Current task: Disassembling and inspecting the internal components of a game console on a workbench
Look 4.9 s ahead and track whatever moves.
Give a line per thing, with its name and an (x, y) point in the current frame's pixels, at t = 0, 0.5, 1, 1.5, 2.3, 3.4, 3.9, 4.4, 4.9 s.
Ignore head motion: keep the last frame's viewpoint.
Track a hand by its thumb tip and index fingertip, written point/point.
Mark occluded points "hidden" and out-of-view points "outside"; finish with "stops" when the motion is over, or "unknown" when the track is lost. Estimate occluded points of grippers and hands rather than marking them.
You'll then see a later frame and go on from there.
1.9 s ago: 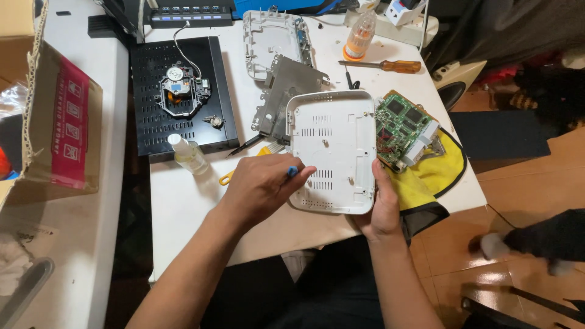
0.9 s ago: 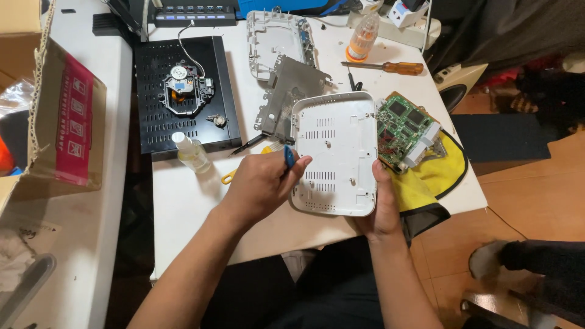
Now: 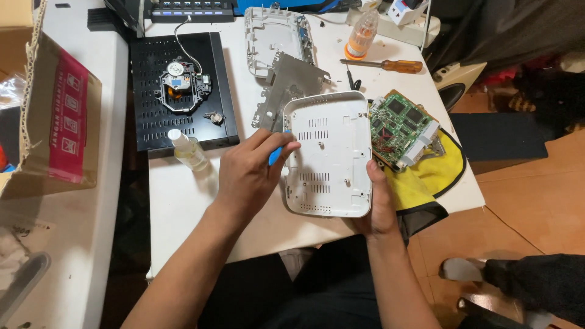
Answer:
white plastic console bottom shell: (327, 155) (323, 160) (321, 163) (331, 159) (328, 164) (161, 259) (266, 196) (327, 177) (341, 182)
blue-handled brush: (279, 151) (274, 141) (276, 145) (260, 119) (243, 126) stops
small wad of white tissue: hidden hidden hidden hidden hidden outside outside (261, 207) (303, 132)
left hand: (294, 143)/(292, 143) (289, 136)/(294, 134) (294, 138)/(299, 133) (262, 129)/(271, 110) (255, 155)/(267, 141) outside outside (259, 214)/(261, 200) (296, 140)/(302, 128)
right hand: (368, 156)/(345, 142) (361, 163)/(344, 152) (363, 168)/(344, 161) (375, 157)/(354, 138) (377, 157)/(350, 140) (209, 239)/(184, 238) (315, 192)/(286, 177) (376, 175)/(348, 164) (390, 184)/(356, 167)

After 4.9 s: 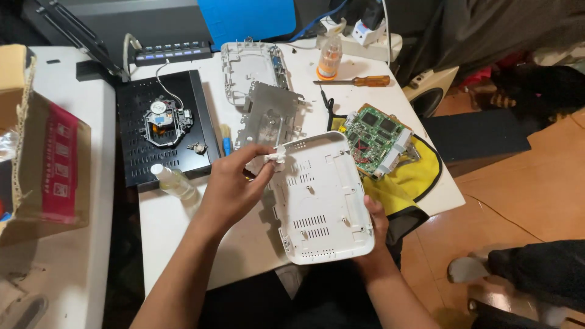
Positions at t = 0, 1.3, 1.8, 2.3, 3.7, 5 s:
white plastic console bottom shell: (322, 198) (321, 215) (323, 216) (332, 215) (331, 201) (314, 187)
small wad of white tissue: (277, 157) (292, 176) (283, 189) (293, 198) (296, 194) (271, 175)
left hand: (272, 166)/(276, 154) (285, 184)/(288, 176) (283, 191)/(284, 182) (292, 200)/(293, 194) (295, 199)/(298, 190) (270, 184)/(273, 167)
right hand: (367, 196)/(335, 183) (327, 143)/(326, 161) (329, 144)/(330, 164) (326, 144)/(329, 163) (353, 133)/(350, 147) (330, 190)/(329, 176)

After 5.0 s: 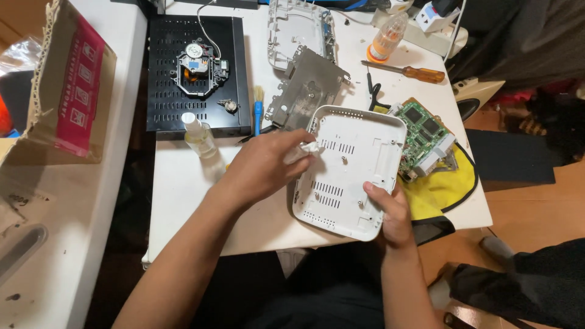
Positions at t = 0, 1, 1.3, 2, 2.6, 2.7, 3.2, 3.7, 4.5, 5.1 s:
white plastic console bottom shell: (348, 173) (350, 167) (351, 167) (352, 163) (355, 160) (353, 160) (356, 157) (360, 156) (359, 156) (365, 153)
small wad of white tissue: (307, 150) (311, 160) (312, 159) (311, 166) (311, 148) (311, 153) (311, 159) (316, 162) (307, 157) (304, 177)
left hand: (304, 159)/(311, 142) (313, 169)/(308, 160) (312, 162)/(312, 156) (308, 167)/(319, 161) (309, 152)/(318, 146) (308, 156)/(315, 149) (310, 162)/(315, 154) (306, 165)/(314, 158) (306, 160)/(314, 155) (300, 182)/(307, 177)
right hand: (367, 179)/(367, 164) (360, 181)/(368, 164) (361, 179)/(372, 163) (359, 178)/(373, 160) (359, 177)/(372, 159) (359, 176)/(374, 157) (359, 176)/(373, 156) (359, 175)/(375, 156) stops

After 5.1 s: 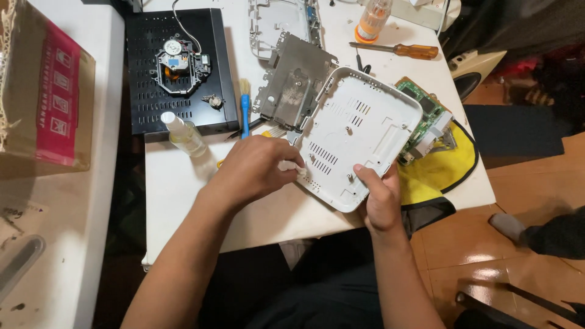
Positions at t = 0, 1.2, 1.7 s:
small wad of white tissue: (296, 169) (311, 184) (311, 149)
left hand: (292, 174)/(298, 168) (302, 187)/(312, 181) (301, 156)/(312, 146)
right hand: (355, 165)/(371, 144) (374, 153)/(378, 135) (378, 148)/(383, 129)

